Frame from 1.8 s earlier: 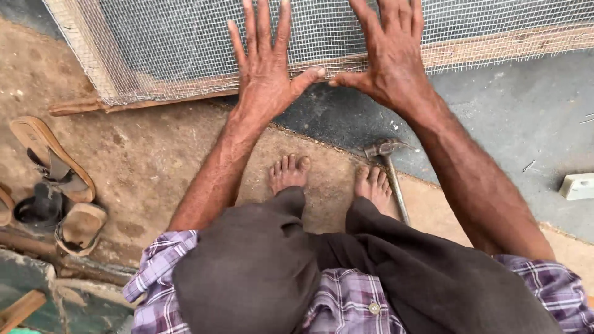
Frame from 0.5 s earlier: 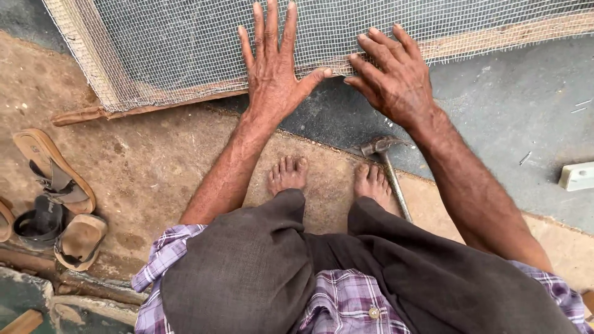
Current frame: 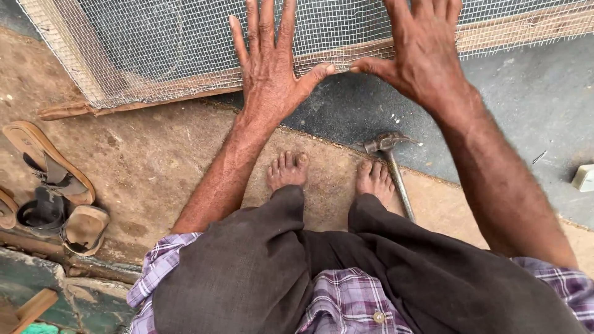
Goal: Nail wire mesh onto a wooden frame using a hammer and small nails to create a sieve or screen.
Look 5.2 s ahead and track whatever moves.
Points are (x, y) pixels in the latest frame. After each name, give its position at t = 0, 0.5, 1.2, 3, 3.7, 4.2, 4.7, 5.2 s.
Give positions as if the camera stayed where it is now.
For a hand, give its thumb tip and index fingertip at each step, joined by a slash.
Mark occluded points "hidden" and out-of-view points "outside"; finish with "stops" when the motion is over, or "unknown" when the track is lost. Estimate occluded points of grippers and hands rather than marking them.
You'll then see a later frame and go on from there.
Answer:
wooden sieve frame with wire mesh: (306, 35) (315, 24) (295, 28) (262, 33) (262, 40) (267, 45) (290, 28) outside
left hand: (326, 72)/(291, 10) (327, 65)/outside (340, 73)/(314, 2) (332, 63)/outside (355, 60)/(333, 0) (355, 65)/(337, 4) (349, 66)/(323, 6) (321, 100)/(301, 46)
right hand: (357, 71)/outside (365, 72)/outside (357, 72)/(363, 11) (359, 54)/outside (369, 70)/(380, 53) unknown

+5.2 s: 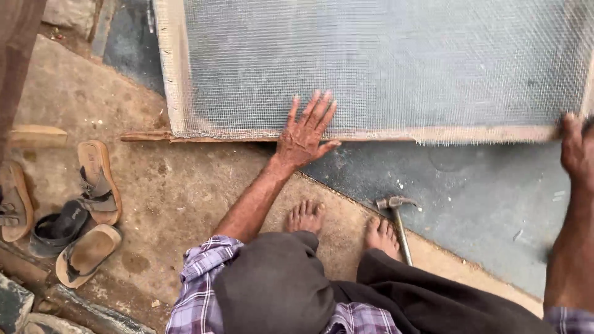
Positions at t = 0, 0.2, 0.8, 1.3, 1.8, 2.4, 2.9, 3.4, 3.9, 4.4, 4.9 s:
wooden sieve frame with wire mesh: (376, 63) (367, 70) (338, 78) (317, 67) (313, 62) (312, 86) (311, 91) (303, 96) (318, 101) (319, 102) (303, 101)
left hand: (341, 144)/(334, 102) (327, 160)/(321, 120) (331, 173)/(336, 131) (352, 166)/(360, 148) (349, 159)/(348, 155) (352, 155)/(346, 118) (332, 141)/(328, 112) (362, 171)/(372, 129) (367, 159)/(364, 114) (369, 150)/(366, 107) (377, 168)/(390, 125)
right hand: (569, 132)/(574, 124) (544, 154)/(558, 161) (445, 182)/(481, 157) (363, 171)/(366, 151) (362, 164)/(361, 157) (353, 161)/(368, 107) (369, 167)/(377, 130) (367, 172)/(371, 148) (370, 164)/(380, 141) (375, 163)/(403, 101) (383, 165)/(389, 145)

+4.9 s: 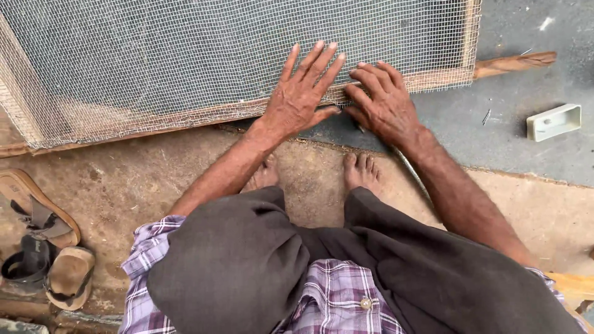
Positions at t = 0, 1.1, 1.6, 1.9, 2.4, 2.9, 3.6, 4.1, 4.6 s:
wooden sieve frame with wire mesh: (232, 56) (247, 59) (240, 60) (254, 56) (252, 61) (225, 57) (238, 34) (239, 30) (216, 40)
left hand: (339, 117)/(340, 62) (336, 89)/(329, 41) (350, 111)/(360, 61) (354, 106)/(348, 47) (350, 92)/(336, 36) (350, 111)/(366, 51) (368, 96)/(364, 30) (353, 74)/(343, 14) (371, 96)/(373, 24)
right hand: (345, 112)/(346, 87) (351, 106)/(372, 29) (361, 111)/(368, 84) (362, 106)/(366, 89) (363, 98)/(396, 24) (367, 111)/(378, 60) (374, 93)/(378, 69) (360, 75)/outside (385, 91)/(396, 37)

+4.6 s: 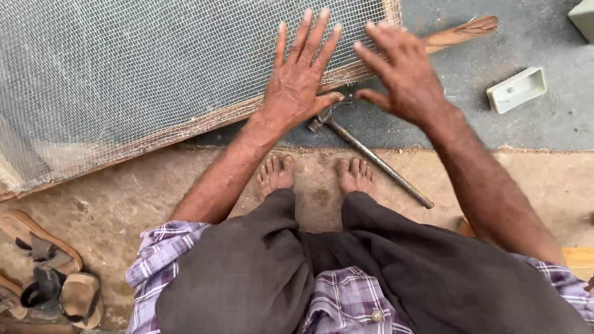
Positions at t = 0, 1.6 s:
left hand: (345, 99)/(334, 28) (350, 58)/(340, 9)
right hand: (359, 93)/(362, 37) (369, 49)/(391, 25)

